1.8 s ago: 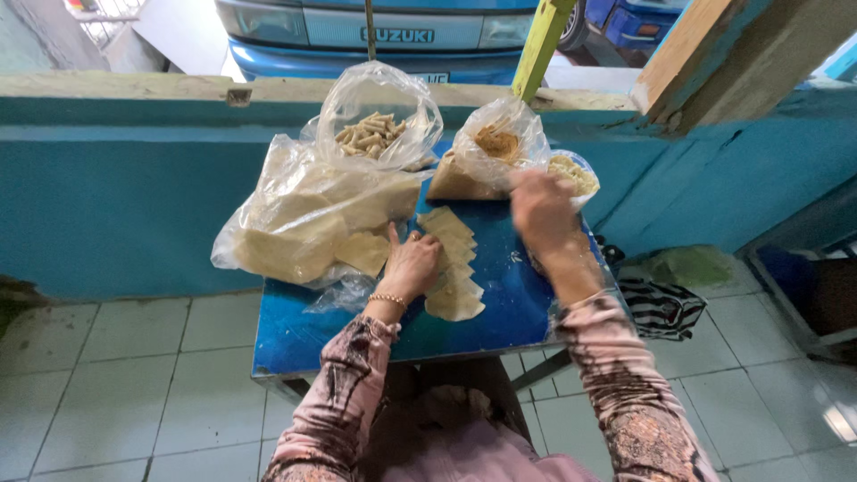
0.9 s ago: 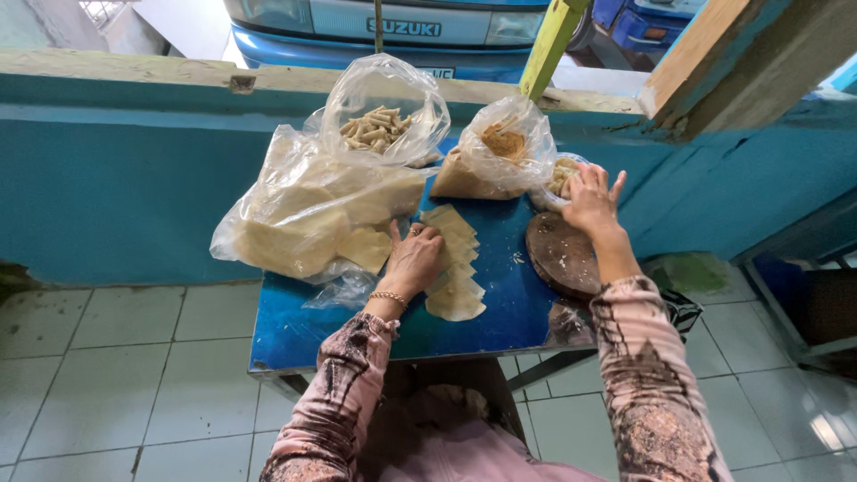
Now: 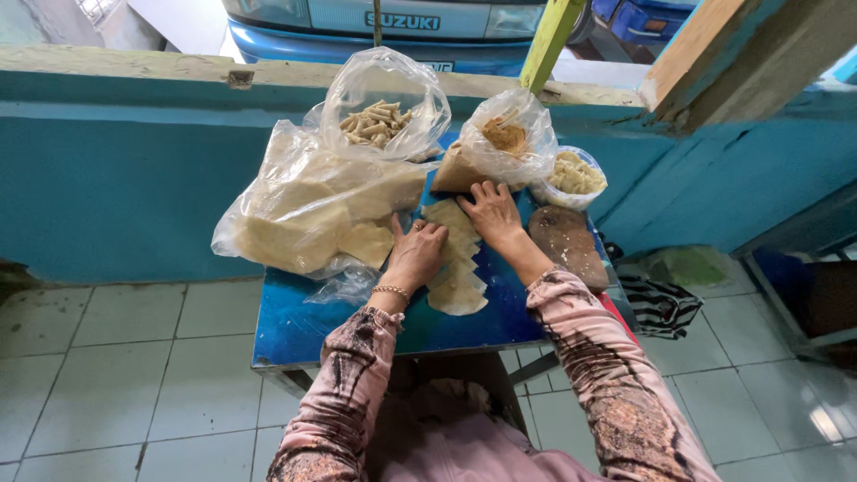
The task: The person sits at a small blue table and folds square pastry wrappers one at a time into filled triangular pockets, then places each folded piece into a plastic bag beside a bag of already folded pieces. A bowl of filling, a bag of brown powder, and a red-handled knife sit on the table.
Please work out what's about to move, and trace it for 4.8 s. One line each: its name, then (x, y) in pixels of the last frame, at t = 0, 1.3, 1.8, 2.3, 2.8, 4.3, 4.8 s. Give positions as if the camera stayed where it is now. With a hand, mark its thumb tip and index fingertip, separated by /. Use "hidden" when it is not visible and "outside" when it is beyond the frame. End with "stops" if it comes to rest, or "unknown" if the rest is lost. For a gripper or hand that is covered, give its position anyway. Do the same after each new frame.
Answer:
left hand: (436, 246)/(442, 240) (439, 246)/(442, 243) (441, 238)/(441, 236) (440, 240)/(441, 239) (438, 246)/(440, 242) (435, 317)/(430, 316) (437, 314)/(430, 314)
right hand: (470, 208)/(457, 197) (487, 309)/(456, 287) (490, 298)/(462, 282) (494, 299)/(472, 286) (543, 144)/(539, 140) (512, 149)/(511, 149) (539, 146)/(540, 147)

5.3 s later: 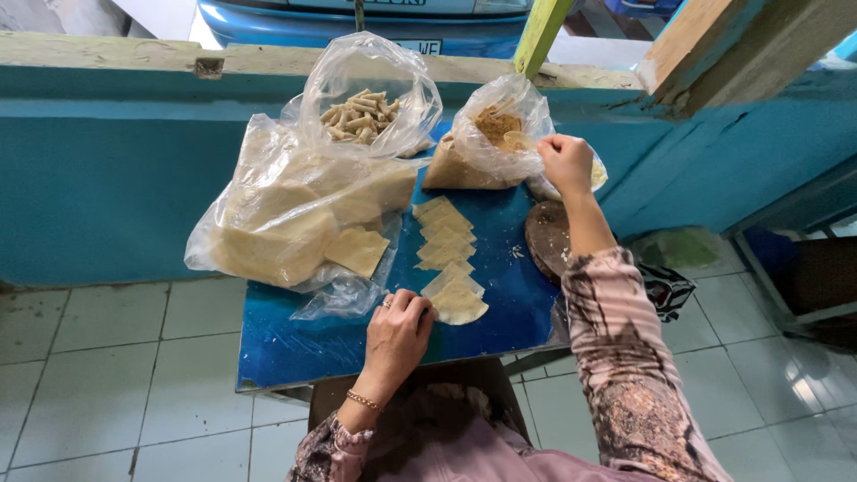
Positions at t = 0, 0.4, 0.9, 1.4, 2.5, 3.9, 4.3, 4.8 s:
small pale plastic spoon: (521, 141) (466, 289) (458, 301) (455, 306) hidden (506, 143) stops
left hand: (431, 312)/(425, 311) (428, 312)/(423, 305) (423, 312)/(423, 303) (425, 313)/(422, 305) (450, 320)/(447, 314) (454, 323)/(453, 315) (453, 328)/(452, 318) (446, 328)/(450, 320)
right hand: (538, 139)/(541, 139) (490, 285)/(486, 280) (491, 313)/(472, 297) (486, 314)/(470, 304) (514, 244)/(512, 241) (495, 311)/(500, 299) (482, 321)/(478, 308) (467, 331)/(466, 316)

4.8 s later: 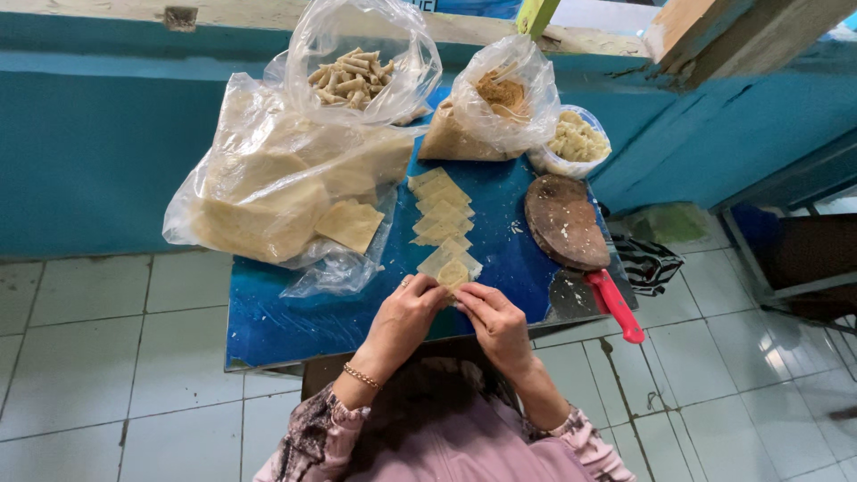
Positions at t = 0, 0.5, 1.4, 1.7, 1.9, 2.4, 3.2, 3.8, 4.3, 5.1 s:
square pastry wrapper: (453, 281) (446, 290) (445, 288) (451, 310) (449, 308) (449, 305) (443, 308) hidden hidden hidden
left hand: (439, 304)/(443, 295) (434, 315)/(440, 311) (436, 309)/(438, 300) (444, 333)/(443, 331) (442, 323)/(440, 323) (436, 326)/(446, 318) (430, 291)/(431, 288) (442, 305)/(447, 286) (452, 313)/(451, 284) (442, 313)/(442, 284)
right hand: (461, 306)/(459, 291) (459, 319)/(451, 301) (456, 308)/(449, 297) (461, 325)/(460, 319) (456, 321)/(460, 318) (461, 311)/(460, 307) (446, 331)/(451, 297) (446, 128)/(427, 114) (517, 114)/(518, 114) (520, 96)/(525, 99)

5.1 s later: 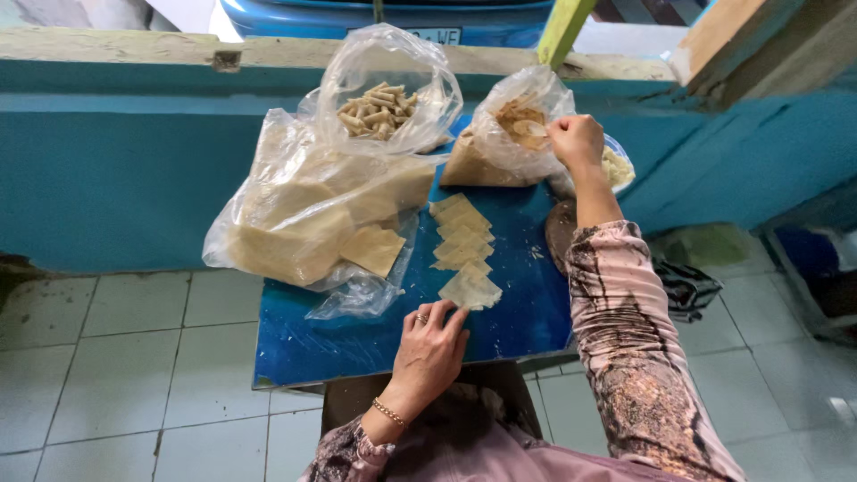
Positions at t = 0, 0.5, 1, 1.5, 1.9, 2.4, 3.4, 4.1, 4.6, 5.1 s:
small pale plastic spoon: (536, 130) (502, 243) (472, 288) (493, 273) (534, 119) (530, 134) stops
left hand: (464, 336)/(464, 307) (449, 334)/(455, 317) (451, 311)/(466, 292) (445, 312)/(456, 292) (455, 320)/(469, 299) (441, 297)/(435, 294) (444, 299)/(434, 299) (445, 312)/(453, 308) (453, 302)/(452, 301) (453, 314)/(455, 311)
right hand: (544, 120)/(548, 123) (521, 238)/(518, 236) (486, 289)/(485, 279) (510, 269)/(508, 265) (552, 118)/(551, 124) (499, 282)/(508, 281) (486, 301)/(494, 289) (478, 317)/(469, 304) (467, 310)/(471, 303) (468, 307)/(466, 302)

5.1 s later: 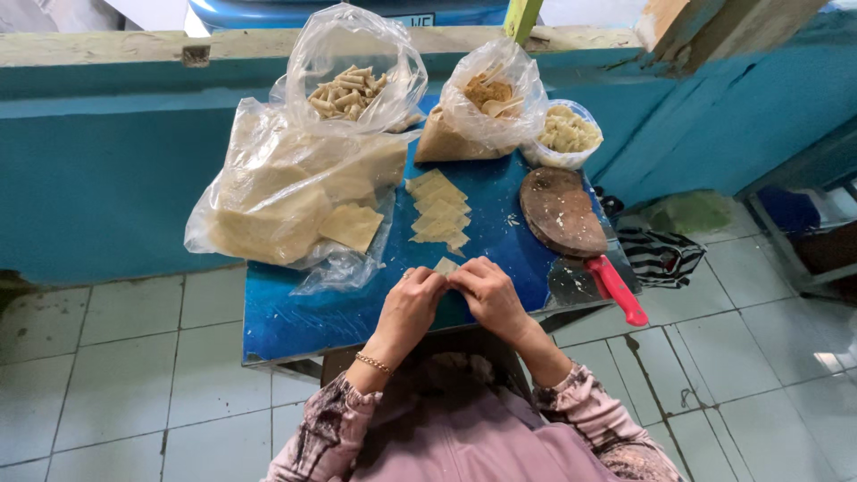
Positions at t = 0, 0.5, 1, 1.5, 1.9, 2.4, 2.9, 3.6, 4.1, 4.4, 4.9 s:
small pale plastic spoon: (498, 107) (498, 107) (498, 107) (498, 107) (498, 107) (507, 104) (513, 103) (490, 181) (450, 271) (443, 279) (453, 269)
square pastry wrapper: (438, 232) (438, 232) (438, 232) (438, 232) (438, 232) (438, 232) (438, 232) (454, 256) (436, 282) (438, 287) (442, 287)
left hand: (442, 293)/(443, 289) (445, 284)/(441, 283) (446, 283)/(445, 285) (434, 267)/(438, 260) (442, 283)/(455, 263) (440, 281)/(445, 255) (422, 245)/(421, 235) (441, 258)/(431, 247) (410, 284)/(409, 274) (414, 287)/(412, 279) (418, 298)/(408, 287)
right hand: (456, 285)/(453, 279) (456, 302)/(459, 291) (456, 294)/(457, 282) (457, 303)/(460, 268) (436, 121)/(430, 115) (518, 119)/(521, 119) (533, 92)/(536, 99) (524, 189)/(525, 190) (475, 275)/(472, 266) (483, 290)/(467, 275) (484, 274)/(478, 264)

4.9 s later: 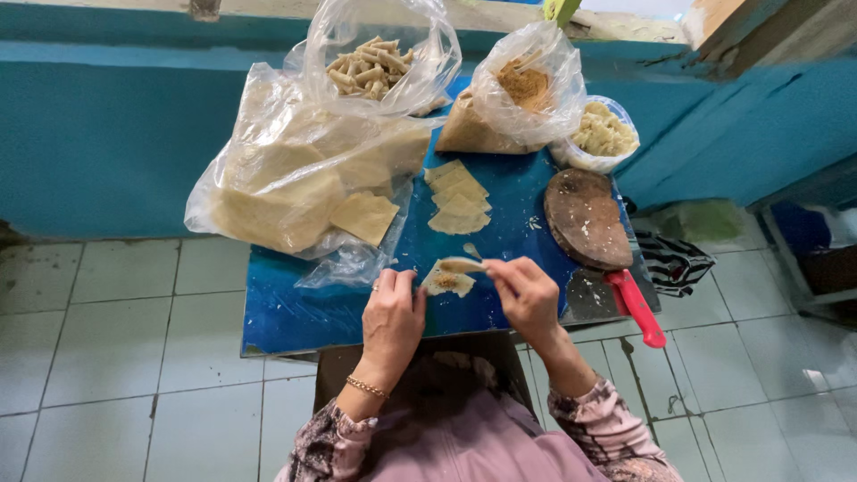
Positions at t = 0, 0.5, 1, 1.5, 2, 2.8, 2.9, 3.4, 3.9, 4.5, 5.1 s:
small pale plastic spoon: (463, 265) (533, 98) (524, 100) stops
left hand: (423, 289)/(414, 278) (427, 290)/(417, 291) (439, 282)/(432, 283) (439, 296)/(437, 282) (440, 293)/(437, 284) (442, 284)/(441, 283) (444, 282)/(440, 282) (441, 291)/(438, 280) (439, 284)/(435, 284) (442, 279)/(436, 279) (443, 291)/(441, 294)
right hand: (494, 271)/(488, 261) (545, 91)/(548, 85) (465, 285)/(474, 276) (460, 288)/(462, 273) (454, 290)/(450, 275) (451, 283)/(455, 277) (452, 281)/(455, 275) (454, 285)/(452, 280) (453, 289)/(451, 280) (455, 293)/(454, 283) (457, 296)/(457, 290)

